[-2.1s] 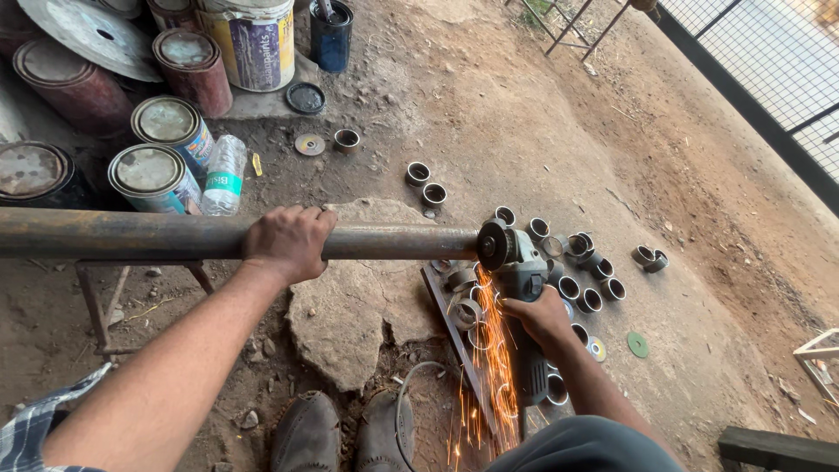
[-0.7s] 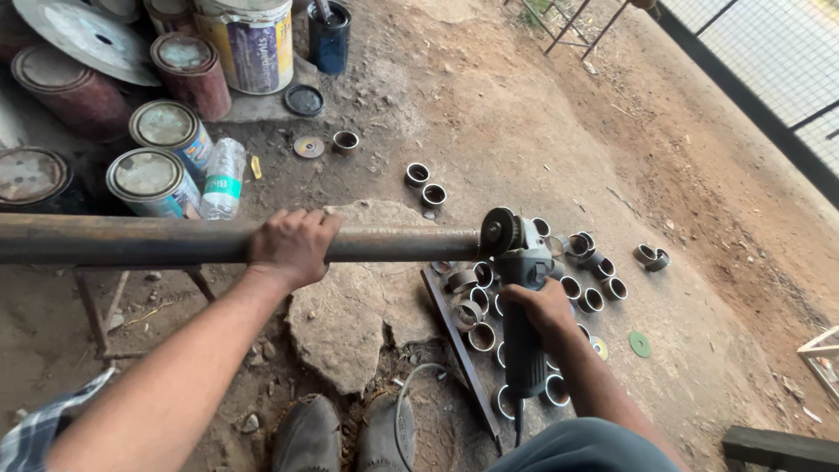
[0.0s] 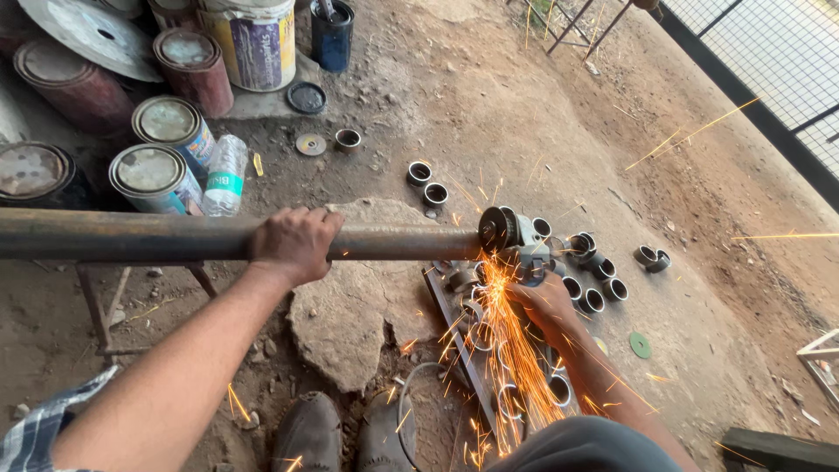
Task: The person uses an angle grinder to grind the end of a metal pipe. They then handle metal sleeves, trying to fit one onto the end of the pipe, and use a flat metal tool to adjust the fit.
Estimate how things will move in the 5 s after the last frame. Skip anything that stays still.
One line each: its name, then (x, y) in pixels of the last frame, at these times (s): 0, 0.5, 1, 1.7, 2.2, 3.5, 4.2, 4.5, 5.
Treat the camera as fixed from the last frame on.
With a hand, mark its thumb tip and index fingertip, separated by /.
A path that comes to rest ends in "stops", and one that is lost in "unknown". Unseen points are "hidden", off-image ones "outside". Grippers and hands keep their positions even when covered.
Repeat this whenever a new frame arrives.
left hand: (319, 241)/(329, 224) (316, 240)/(329, 222) (317, 240)/(329, 221) (317, 238)/(330, 219) (316, 261)/(326, 227) (320, 238)/(331, 225) stops
right hand: (509, 286)/(514, 288) (510, 295)/(516, 294) (505, 302)/(510, 294) (506, 300)/(513, 294) (513, 294)/(517, 295) (506, 299)/(513, 297) stops

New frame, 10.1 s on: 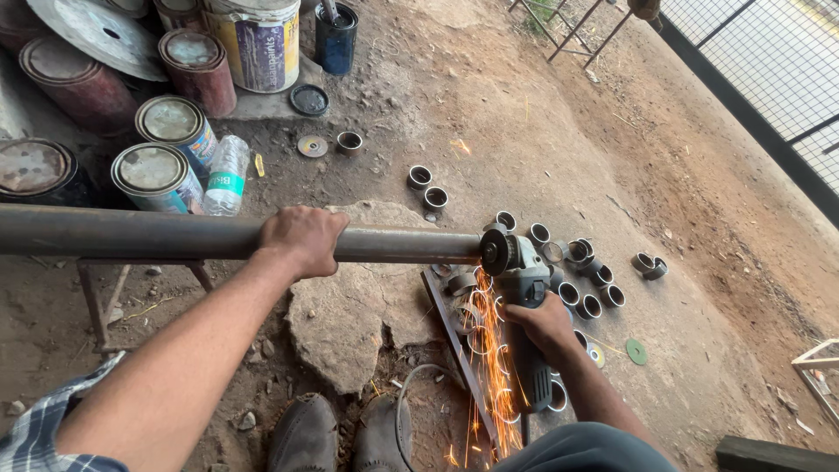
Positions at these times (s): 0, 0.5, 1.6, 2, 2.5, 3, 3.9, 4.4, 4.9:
left hand: (314, 250)/(327, 240) (322, 258)/(330, 238) (323, 267)/(331, 239) (327, 269)/(341, 234) (327, 242)/(339, 228) (322, 248)/(336, 232) (320, 254)/(337, 234) (325, 261)/(336, 239) (325, 263)/(337, 238)

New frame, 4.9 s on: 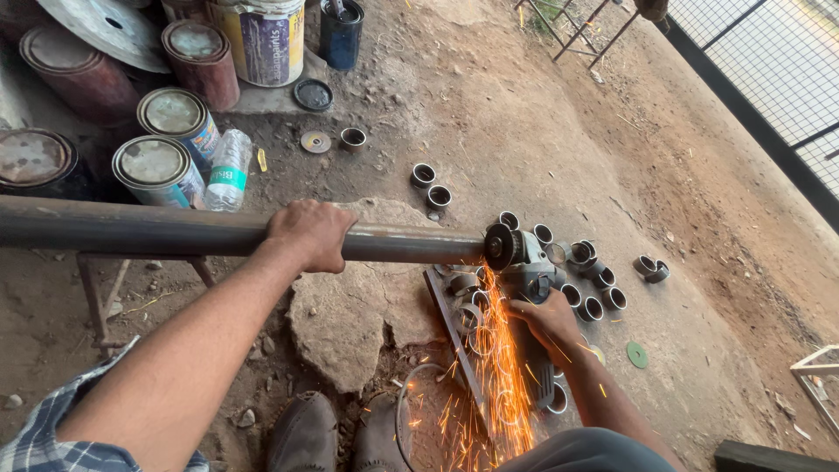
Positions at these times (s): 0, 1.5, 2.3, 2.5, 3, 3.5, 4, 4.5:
angle grinder: (532, 304) (536, 329) (567, 334) (472, 387) (408, 354) (336, 299) (327, 294) (343, 303)
long metal pipe: (244, 233) (243, 233) (192, 236) stops
left hand: (331, 259)/(343, 234) (330, 257)/(344, 231) (486, 337)/(468, 328) (454, 425)/(444, 409) (393, 400)/(382, 374) (329, 339)/(310, 298) (328, 339)/(295, 285) (339, 349)/(334, 317)
right hand: (510, 310)/(517, 303) (575, 306)/(529, 319) (579, 288)/(563, 294) (479, 341)/(469, 347) (400, 336)/(393, 347) (376, 333)/(377, 334) (369, 357)/(378, 350) (385, 333)/(391, 304)

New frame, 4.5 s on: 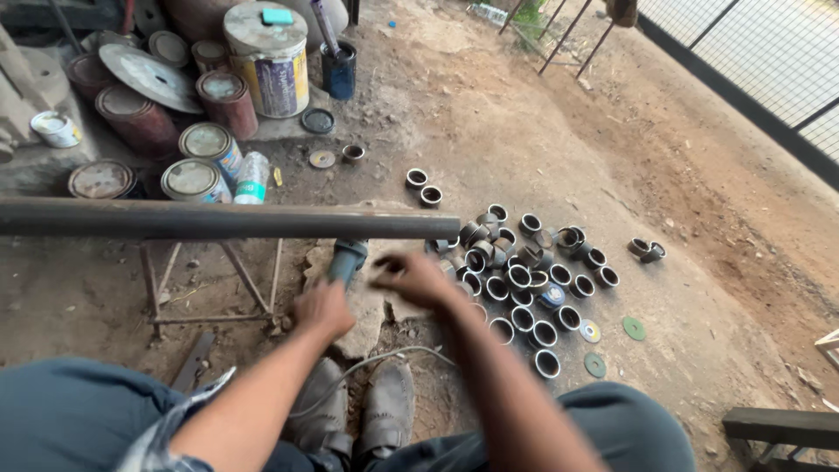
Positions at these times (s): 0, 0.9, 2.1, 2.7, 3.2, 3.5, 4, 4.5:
long metal pipe: (231, 220) (217, 229) (250, 220) stops
left hand: (341, 314)/(337, 290) (279, 221)/(281, 192) (278, 218)/(273, 211) stops
right hand: (368, 285)/(376, 267) (471, 265)/(470, 245) (539, 259)/(531, 240) (534, 263)/(528, 242) (526, 266)/(522, 245) stops

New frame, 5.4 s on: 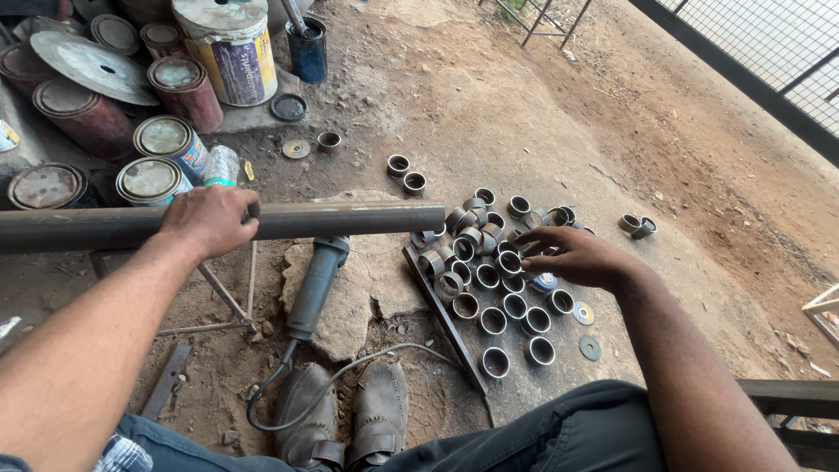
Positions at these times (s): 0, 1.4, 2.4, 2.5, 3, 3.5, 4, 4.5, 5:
long metal pipe: (223, 223) (231, 223) (255, 225) (270, 216) (287, 218) (296, 208) (278, 218) (267, 220) (249, 224)
short metal sleeve: hidden hidden hidden hidden hidden hidden (449, 447) (491, 342) (539, 222)
left hand: (255, 224)/(251, 216) (256, 226)/(254, 215) (257, 227)/(254, 203) (253, 227)/(246, 203) (259, 219)/(244, 210) (239, 220)/(223, 217) (237, 227)/(221, 220) (237, 234)/(236, 206) (246, 259)/(250, 198)
right hand: (523, 266)/(514, 242) (522, 262)/(513, 242) (637, 288)/(634, 273) (636, 355)/(632, 343) (582, 458)/(580, 450) (561, 453)/(558, 443) (476, 435)/(482, 418) (452, 450)/(463, 430) (530, 242)/(533, 210)

